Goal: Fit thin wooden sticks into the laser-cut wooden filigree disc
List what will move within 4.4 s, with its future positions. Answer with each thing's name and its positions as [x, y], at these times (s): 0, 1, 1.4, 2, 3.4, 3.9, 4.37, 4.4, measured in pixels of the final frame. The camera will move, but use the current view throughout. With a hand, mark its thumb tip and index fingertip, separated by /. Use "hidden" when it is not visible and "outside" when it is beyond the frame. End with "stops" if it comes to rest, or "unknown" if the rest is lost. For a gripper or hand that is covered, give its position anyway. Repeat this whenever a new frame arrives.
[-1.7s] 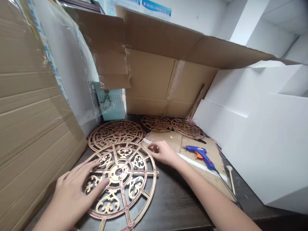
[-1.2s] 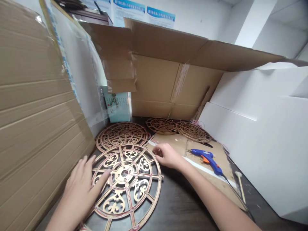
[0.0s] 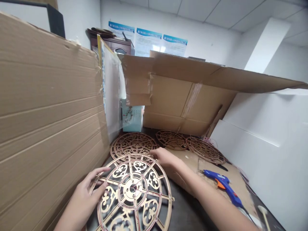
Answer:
gold wooden filigree disc: [133, 189] [132, 183] [128, 191] [132, 190] [139, 190] stops
stack of brown filigree discs: [134, 147] [141, 144] [136, 145] [155, 141] [165, 143] stops
thin wooden stick: hidden [160, 142] [149, 156] [161, 148] [160, 170] stops
left hand: [109, 179]/[107, 170] [108, 179]/[106, 170] [103, 178]/[100, 167] [105, 179]/[104, 168] [125, 187]/[119, 170] stops
right hand: [150, 165]/[151, 162] [158, 152]/[160, 148] [146, 162]/[149, 157] [159, 151]/[166, 149] [154, 170]/[156, 171] [156, 170]/[156, 172] [157, 172]/[155, 174] [157, 172]/[155, 174]

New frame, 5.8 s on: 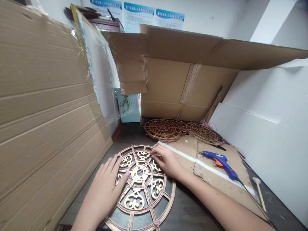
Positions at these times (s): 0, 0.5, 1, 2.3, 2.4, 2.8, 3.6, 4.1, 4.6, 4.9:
thin wooden stick: [155, 155] [156, 155] [156, 154] [155, 156] [155, 157] [155, 156] [157, 153] [157, 154] [157, 154] [162, 147]
left hand: [127, 172]/[121, 157] [127, 172]/[121, 157] [128, 173]/[121, 157] [127, 176]/[120, 159] [127, 176]/[120, 159] [128, 176]/[120, 159] [128, 175]/[121, 159] [122, 176]/[120, 160] stops
right hand: [154, 157]/[151, 157] [153, 156]/[151, 156] [153, 156]/[151, 156] [153, 158]/[150, 157] [153, 157]/[150, 157] [153, 158]/[150, 157] [152, 155]/[154, 158] [152, 156]/[154, 160] [153, 155]/[153, 158] [156, 149]/[161, 159]

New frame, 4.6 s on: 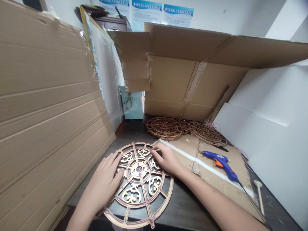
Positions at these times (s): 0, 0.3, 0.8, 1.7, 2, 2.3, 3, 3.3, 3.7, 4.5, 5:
thin wooden stick: [156, 150] [161, 144] [150, 157] [134, 171] stops
left hand: [122, 167]/[122, 154] [123, 168]/[122, 154] [123, 167]/[123, 158] [126, 181]/[127, 181] [127, 181]/[127, 184] [128, 184]/[127, 186] [130, 187]/[128, 189] [129, 186]/[128, 190] [127, 181]/[128, 180] [128, 183]/[127, 189] [128, 182]/[128, 183]
right hand: [153, 151]/[153, 154] [155, 145]/[160, 155] [143, 155]/[141, 164] [141, 161]/[143, 162] [141, 160]/[143, 160] [140, 161]/[142, 161] [138, 168]/[138, 163] stops

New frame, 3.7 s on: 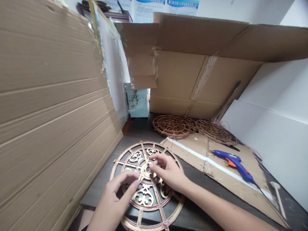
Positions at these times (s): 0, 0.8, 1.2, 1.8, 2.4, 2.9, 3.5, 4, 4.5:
left hand: [139, 181]/[139, 179] [140, 182]/[139, 189] [140, 181]/[139, 182] [139, 182]/[139, 180] [139, 180]/[139, 179] [140, 178]/[139, 179] [140, 180]/[139, 180] [139, 181]/[138, 183] [138, 181]/[137, 184]

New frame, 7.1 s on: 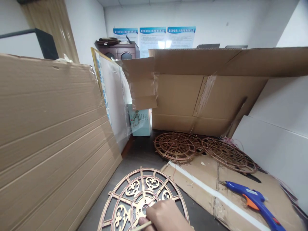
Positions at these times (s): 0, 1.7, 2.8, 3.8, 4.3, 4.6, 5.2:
thin wooden stick: [141, 227] [164, 181] [139, 187] stops
right hand: [143, 224]/[150, 226] [156, 184]/[157, 189] [138, 190]/[139, 198] [139, 190]/[139, 200] [140, 189]/[138, 199] [140, 190]/[139, 198] [136, 192]/[137, 201]

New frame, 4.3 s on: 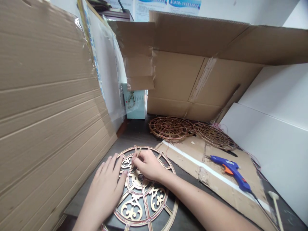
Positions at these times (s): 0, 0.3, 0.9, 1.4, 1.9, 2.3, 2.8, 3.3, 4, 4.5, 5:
thin wooden stick: [136, 159] [136, 159] [135, 159] [136, 158] [130, 159] [138, 152] [148, 146] [163, 145] [160, 151] [154, 156] [154, 156]
right hand: [135, 161]/[134, 168] [135, 161]/[134, 167] [132, 163]/[133, 169] [134, 162]/[133, 168] [129, 166]/[132, 170] [135, 159]/[134, 165] [144, 147]/[144, 158] [163, 142]/[167, 156] [158, 149]/[164, 158] [154, 158]/[161, 167] [154, 156]/[162, 166]

